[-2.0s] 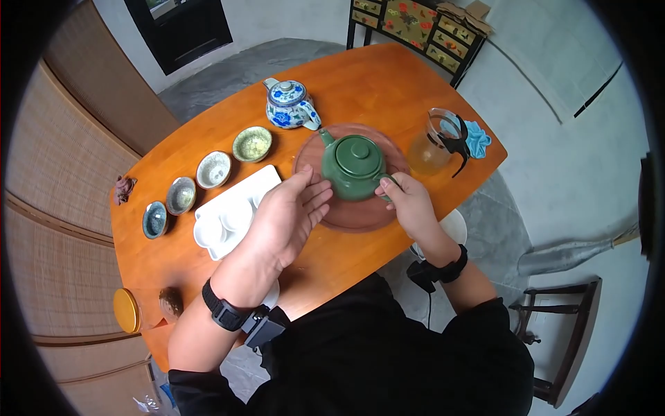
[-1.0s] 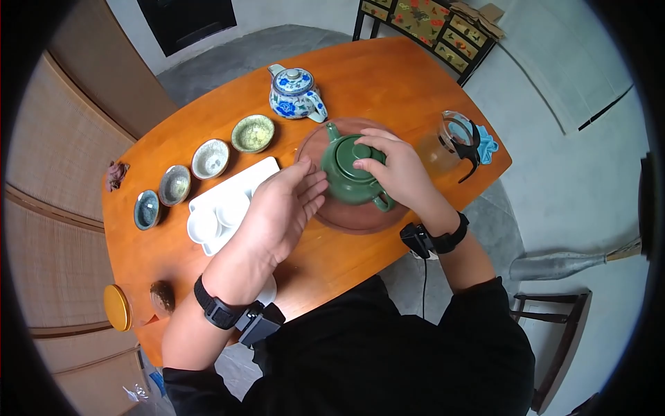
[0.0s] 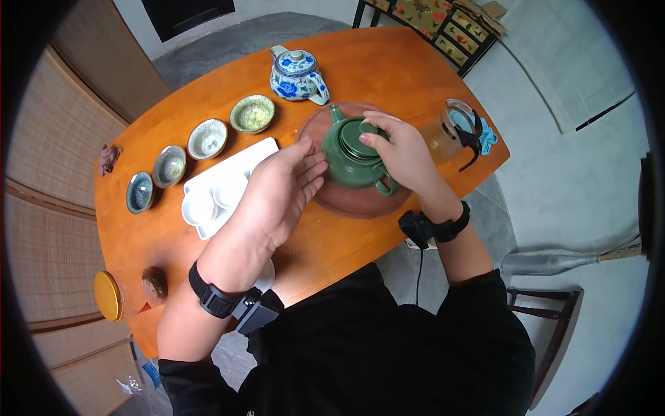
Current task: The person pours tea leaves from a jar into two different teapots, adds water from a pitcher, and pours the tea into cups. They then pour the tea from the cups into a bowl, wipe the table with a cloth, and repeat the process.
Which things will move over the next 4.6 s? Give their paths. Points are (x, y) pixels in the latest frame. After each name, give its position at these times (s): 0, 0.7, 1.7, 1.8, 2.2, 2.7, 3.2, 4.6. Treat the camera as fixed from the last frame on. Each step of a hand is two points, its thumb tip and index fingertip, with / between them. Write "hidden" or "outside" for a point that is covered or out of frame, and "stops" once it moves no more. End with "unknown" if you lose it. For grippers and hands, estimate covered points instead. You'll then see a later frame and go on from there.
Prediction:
green teapot lid: (363, 136) (422, 117) (405, 163) (406, 162) (411, 166) stops
clear tea leaf jar: (137, 290) (137, 290) (137, 290) (137, 290) (137, 290) (137, 290) (139, 298) (319, 132)
gold jar lid: (108, 295) (108, 295) (108, 295) (108, 295) (108, 295) (108, 295) (109, 301) (409, 140)
left hand: (303, 135)/(316, 147) (330, 116)/(345, 133) (311, 132)/(330, 145) (303, 129)/(326, 142) (231, 377)/(242, 291) (118, 332)/(84, 324) (140, 303)/(110, 285) (319, 164)/(333, 91)
right hand: (364, 138)/(366, 126) (422, 120)/(429, 105) (401, 168)/(414, 151) (405, 171)/(420, 152) (397, 194)/(402, 170) (128, 321)/(103, 302) (127, 318)/(98, 280) (400, 172)/(410, 107)

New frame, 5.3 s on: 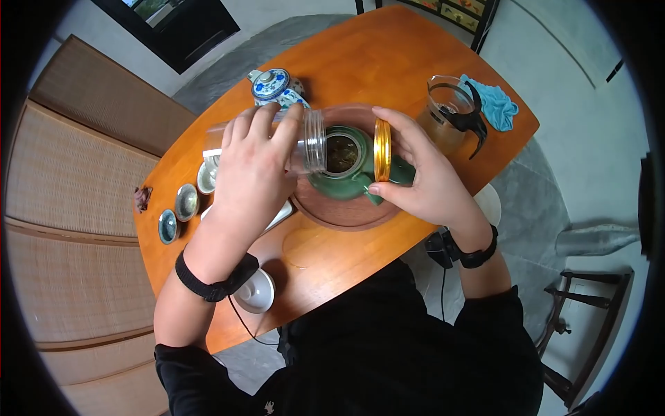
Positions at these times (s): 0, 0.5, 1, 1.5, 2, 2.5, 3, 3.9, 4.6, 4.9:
clear tea leaf jar: (272, 144) (276, 145) (280, 146) (199, 285) (196, 322) (192, 315) (188, 307) (167, 298) stops
gold jar lid: (381, 151) (385, 153) (379, 149) (205, 290) (179, 324) (172, 317) (173, 306) (143, 304) stops
left hand: (282, 163)/(299, 108) (284, 169)/(305, 109) (280, 179)/(259, 104) (222, 309)/(153, 270) (202, 342)/(156, 313) (195, 335)/(155, 308) (194, 326)/(157, 305) (171, 320)/(154, 313) (183, 259)/(220, 213) (252, 148)/(282, 138)
right hand: (374, 187)/(377, 114) (377, 188)/(380, 116) (371, 191)/(374, 102) (231, 331)/(138, 289) (197, 336)/(148, 340) (186, 327)/(150, 331) (181, 332)/(146, 310) (234, 328)/(191, 283) (480, 126)/(498, 111) (455, 130)/(466, 131)

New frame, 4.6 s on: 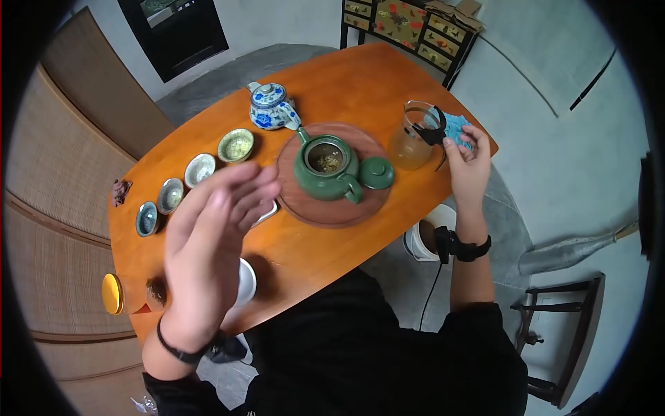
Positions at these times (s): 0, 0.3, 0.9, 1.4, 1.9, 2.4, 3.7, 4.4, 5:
glass pitcher with black handle: (417, 136) (416, 135) (399, 113) (363, 135) (349, 144) (346, 146) (347, 148) (349, 135) (416, 127)
left hand: (216, 192)/(252, 164) (271, 129)/(290, 131) (259, 78)/(302, 92) (256, 94)/(289, 109) (251, 103)/(285, 119) (247, 110)/(282, 123) (244, 111)/(281, 126) (241, 98)/(289, 109) (315, 98)/(352, 122)
right hand: (446, 139)/(460, 128) (424, 145)/(433, 147) (418, 118)/(432, 118) (383, 144)/(402, 133) (369, 153)/(389, 133) (366, 154)/(387, 132) (364, 155)/(385, 132) (367, 129)/(383, 122) (433, 122)/(434, 123)

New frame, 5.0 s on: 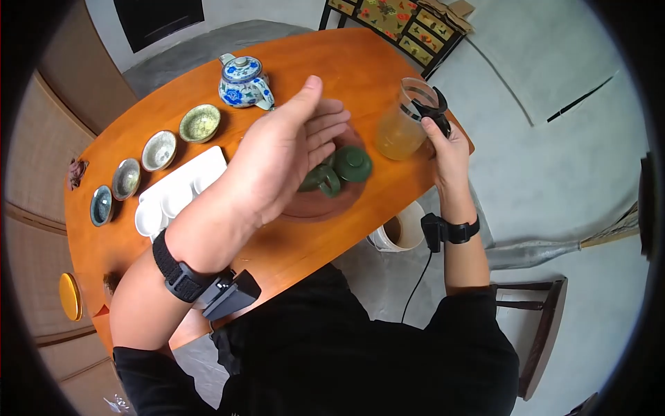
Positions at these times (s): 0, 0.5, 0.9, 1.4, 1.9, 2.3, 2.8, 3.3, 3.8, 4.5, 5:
green teapot: (317, 175) (317, 175) (317, 175) (317, 175) (317, 175) (317, 175) (317, 175) (306, 154) (228, 120) (112, 175) (109, 178)
green teapot lid: (352, 163) (352, 163) (352, 163) (353, 162) (371, 154) (305, 139) (303, 141) (309, 143) (248, 97) (108, 158) (104, 166)
left hand: (310, 74)/(342, 108) (264, 68)/(302, 94) (247, 73)/(286, 99) (235, 79)/(277, 101) (220, 64)/(267, 84) (209, 69)/(252, 89) (240, 84)/(263, 98) (300, 192)/(305, 145) (230, 181)/(215, 107) (112, 205)/(82, 176) (112, 202)/(82, 180)
right hand: (424, 118)/(423, 118) (410, 123)/(410, 123) (405, 128)/(406, 129) (355, 162)/(363, 142) (366, 152)/(368, 137) (298, 139)/(299, 121) (301, 142)/(308, 116) (318, 173)/(319, 180) (258, 142)/(267, 142) (106, 172)/(118, 167) (94, 180)/(105, 171)

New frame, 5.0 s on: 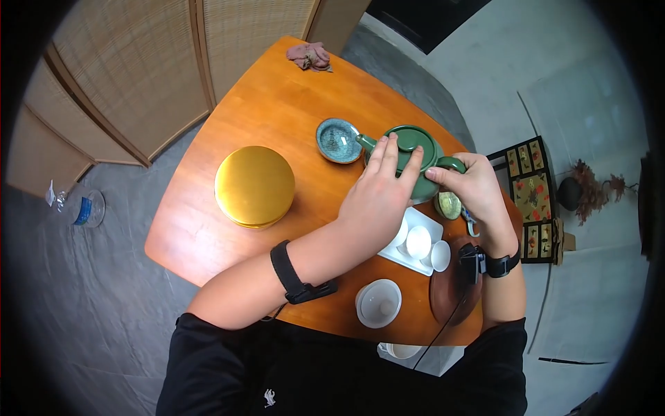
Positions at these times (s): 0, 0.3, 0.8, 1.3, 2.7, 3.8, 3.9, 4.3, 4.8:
green teapot: (408, 166) (407, 164) (407, 163) (406, 160) (442, 174) (442, 186) (442, 187) (443, 191) (472, 202)
green teapot lid: (412, 149) (406, 146) (404, 144) (402, 140) (446, 158) (442, 169) (442, 169) (448, 177) (480, 192)
left hand: (409, 198)/(418, 149) (408, 197)/(411, 145) (407, 195)/(407, 145) (409, 198)/(404, 141) (445, 203)/(458, 162) (439, 222)/(447, 170) (441, 223)/(447, 171) (447, 229)/(456, 182) (471, 240)/(484, 193)
right hand: (428, 171)/(435, 178) (424, 167)/(435, 173) (424, 166)/(436, 170) (421, 162)/(436, 164) (465, 183)/(469, 189) (458, 188)/(473, 199) (459, 189)/(472, 200) (464, 200)/(467, 205) (494, 214)/(496, 218)

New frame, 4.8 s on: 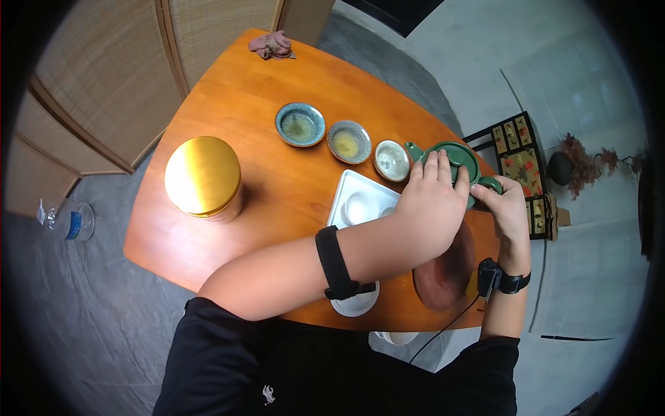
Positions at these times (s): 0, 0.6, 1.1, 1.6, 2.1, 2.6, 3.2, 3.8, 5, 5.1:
green teapot: (449, 177) (449, 183) (446, 185) (446, 186) (457, 191) (475, 203) (475, 200) (475, 193) stops
green teapot lid: (454, 163) (450, 169) (447, 170) (447, 171) (465, 179) (479, 192) (474, 189) (469, 184) (463, 182) (464, 182)
left hand: (448, 216)/(458, 164) (447, 221)/(450, 170) (446, 224)/(447, 172) (446, 224)/(448, 172) (459, 226)/(469, 180) (472, 239)/(479, 194) (476, 242)/(472, 192) (481, 244)/(470, 189) (484, 247)/(462, 188) (483, 246)/(463, 187)
right hand: (472, 187)/(475, 191) (466, 189)/(473, 193) (464, 191)/(476, 196) (464, 192)/(474, 198) (477, 200)/(478, 205) (491, 209)/(496, 217) (486, 209)/(495, 212) (483, 204)/(494, 203) stops

